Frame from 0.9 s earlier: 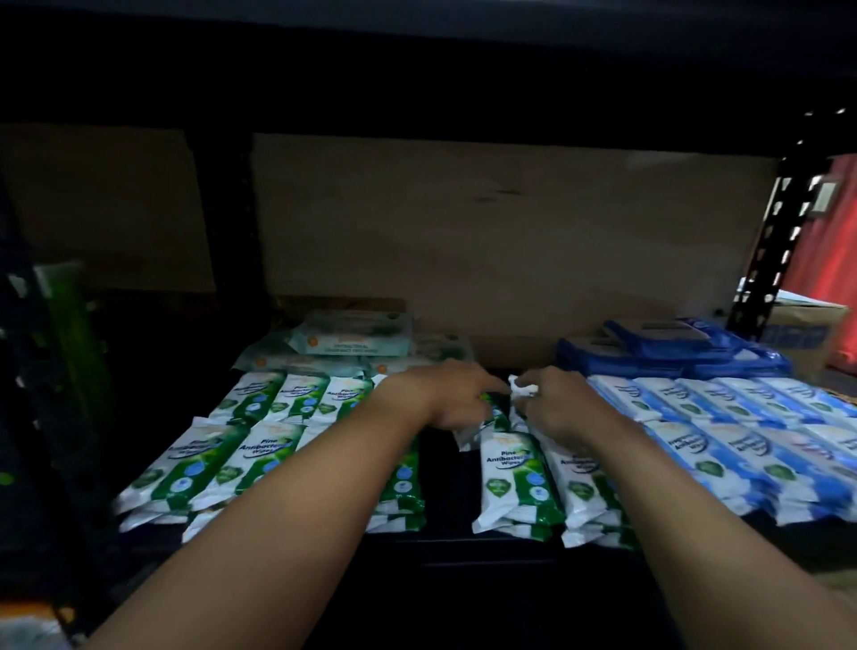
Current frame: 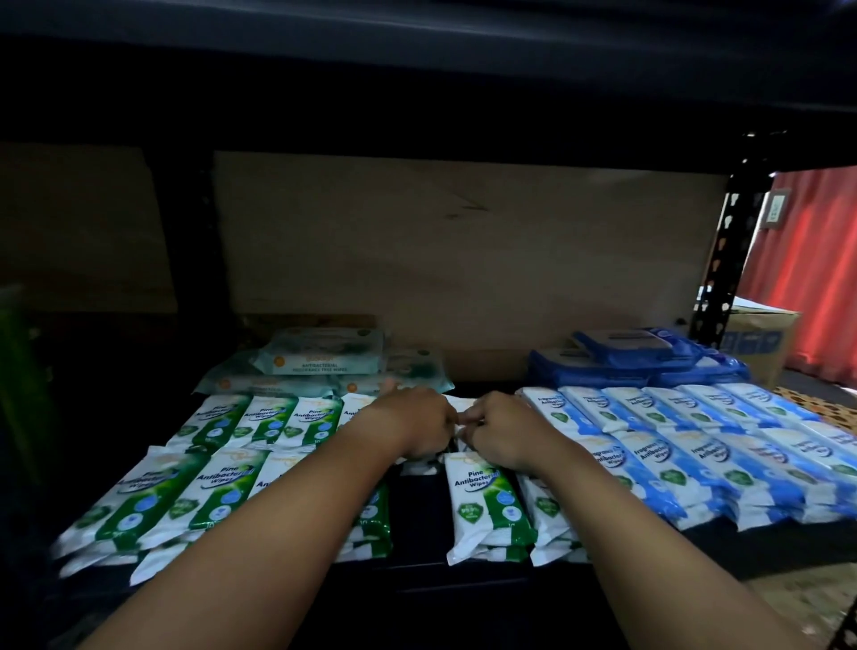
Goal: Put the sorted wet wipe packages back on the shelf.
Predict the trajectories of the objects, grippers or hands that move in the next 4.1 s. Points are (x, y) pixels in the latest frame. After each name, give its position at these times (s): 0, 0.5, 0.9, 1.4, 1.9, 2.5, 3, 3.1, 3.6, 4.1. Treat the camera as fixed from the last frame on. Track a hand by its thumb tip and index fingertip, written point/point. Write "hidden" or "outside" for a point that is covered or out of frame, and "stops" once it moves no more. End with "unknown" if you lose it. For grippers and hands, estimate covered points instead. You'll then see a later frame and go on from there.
green and white wet wipe packs: (426, 445) (425, 433) (423, 430) (424, 427) (414, 419) stops
green and white wet wipe packs: (486, 503) (486, 503) (486, 503) (486, 503) (487, 508) (435, 503) (430, 498) (432, 497) (421, 495) (421, 495)
green and white wet wipe packs: (552, 513) (552, 513) (552, 513) (552, 513) (548, 503) (487, 502) (487, 487) (483, 488) (483, 496) (483, 496)
left hand: (449, 417)/(449, 427) (428, 464)/(435, 412) (420, 471)/(423, 435) (435, 449)/(433, 406) (517, 545)/(516, 444) (461, 566)/(465, 444) (464, 561)/(443, 446) (467, 554)/(448, 446) (365, 482)/(358, 402) (330, 495)/(320, 424)
right hand: (461, 430)/(455, 436) (479, 439)/(471, 411) (473, 440)/(463, 422) (482, 421)/(471, 391) (567, 584)/(501, 439) (488, 573)/(464, 461) (466, 496)/(463, 421) (462, 477)/(458, 426) (475, 422)/(469, 393) (403, 459)/(426, 416)

